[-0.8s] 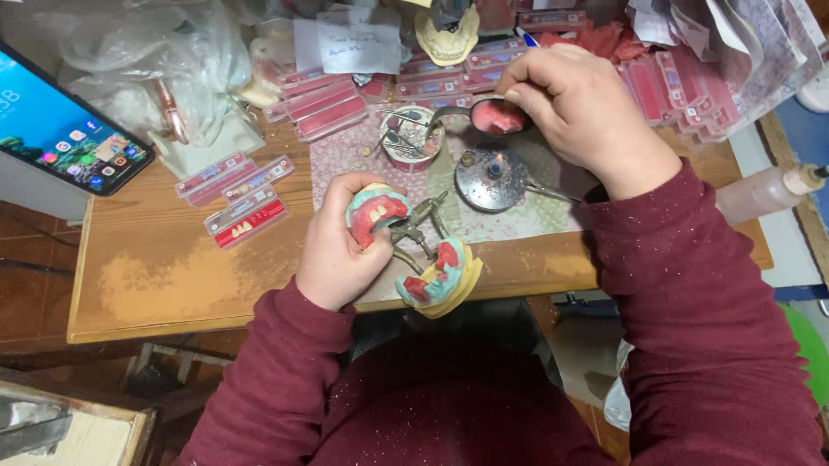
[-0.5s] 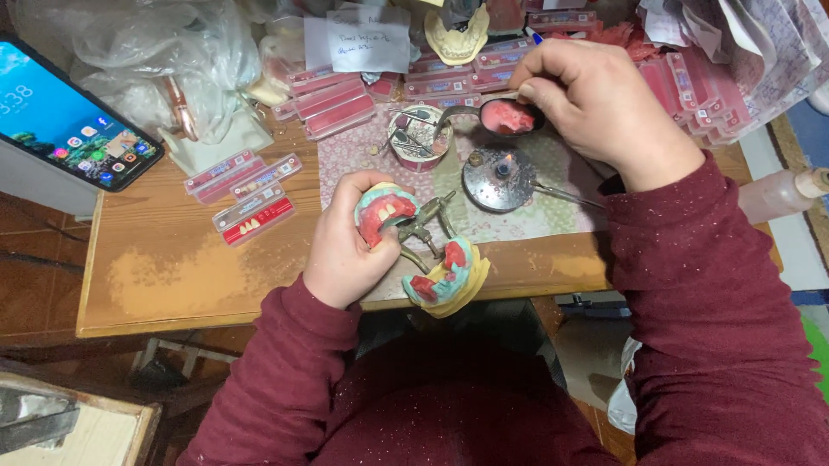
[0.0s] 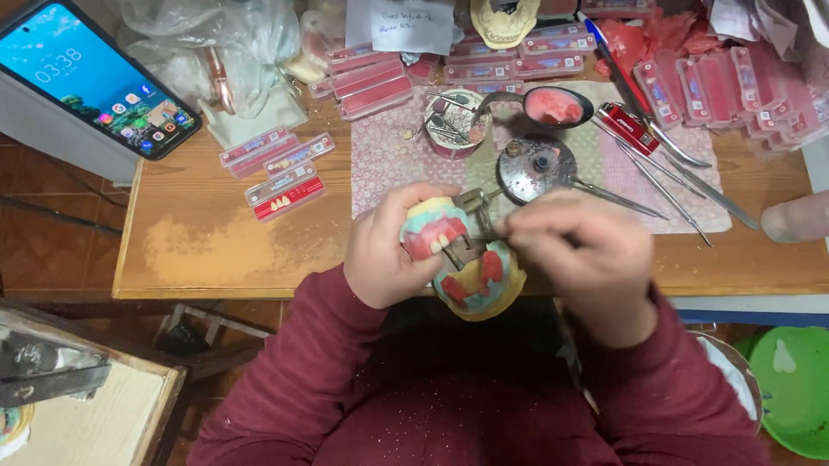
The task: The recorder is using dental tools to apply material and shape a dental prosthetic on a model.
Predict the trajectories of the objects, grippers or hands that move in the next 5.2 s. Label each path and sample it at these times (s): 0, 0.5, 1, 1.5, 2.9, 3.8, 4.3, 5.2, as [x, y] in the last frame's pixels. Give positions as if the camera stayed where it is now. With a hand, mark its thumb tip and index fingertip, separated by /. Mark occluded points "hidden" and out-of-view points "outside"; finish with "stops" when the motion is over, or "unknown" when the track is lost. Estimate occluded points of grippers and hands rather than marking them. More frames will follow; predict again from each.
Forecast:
left hand: [437, 241]/[435, 187] [463, 253]/[449, 201] [464, 255]/[451, 203] [468, 257]/[456, 202] [474, 254]/[466, 204] [477, 256]/[467, 203] [479, 254]/[466, 203] [469, 252]/[464, 201]
right hand: [521, 229]/[521, 222] [470, 262]/[478, 257] [471, 262]/[483, 260] [472, 260]/[493, 254] [482, 256]/[505, 255] [486, 257]/[505, 257] [481, 265]/[494, 242] [506, 272]/[513, 223]

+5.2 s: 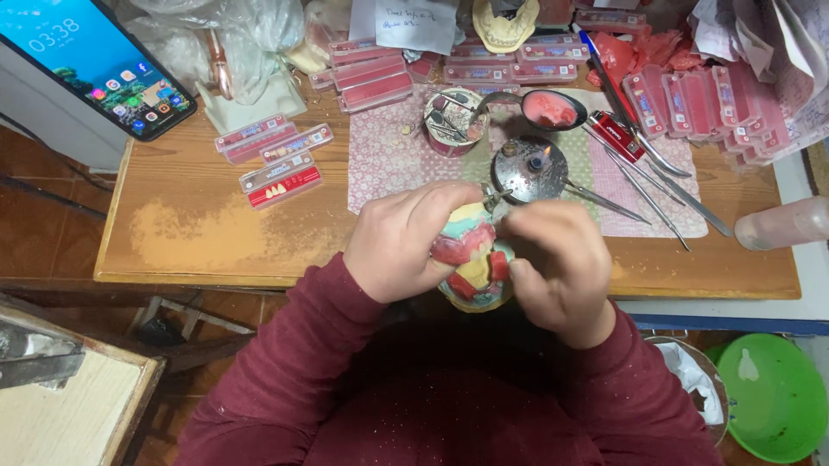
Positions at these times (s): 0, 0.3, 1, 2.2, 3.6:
dental articulator with plaster models and wax dentures: [470, 252] [466, 251] [475, 246] [469, 265] [372, 206]
left hand: [473, 245]/[472, 193] [461, 240]/[481, 180] [457, 265]/[479, 181] [474, 311]/[492, 216] [403, 268]/[335, 158]
right hand: [507, 266]/[518, 217] [480, 325]/[512, 197] [462, 310]/[506, 197] [457, 316]/[501, 256] [450, 325]/[448, 278]

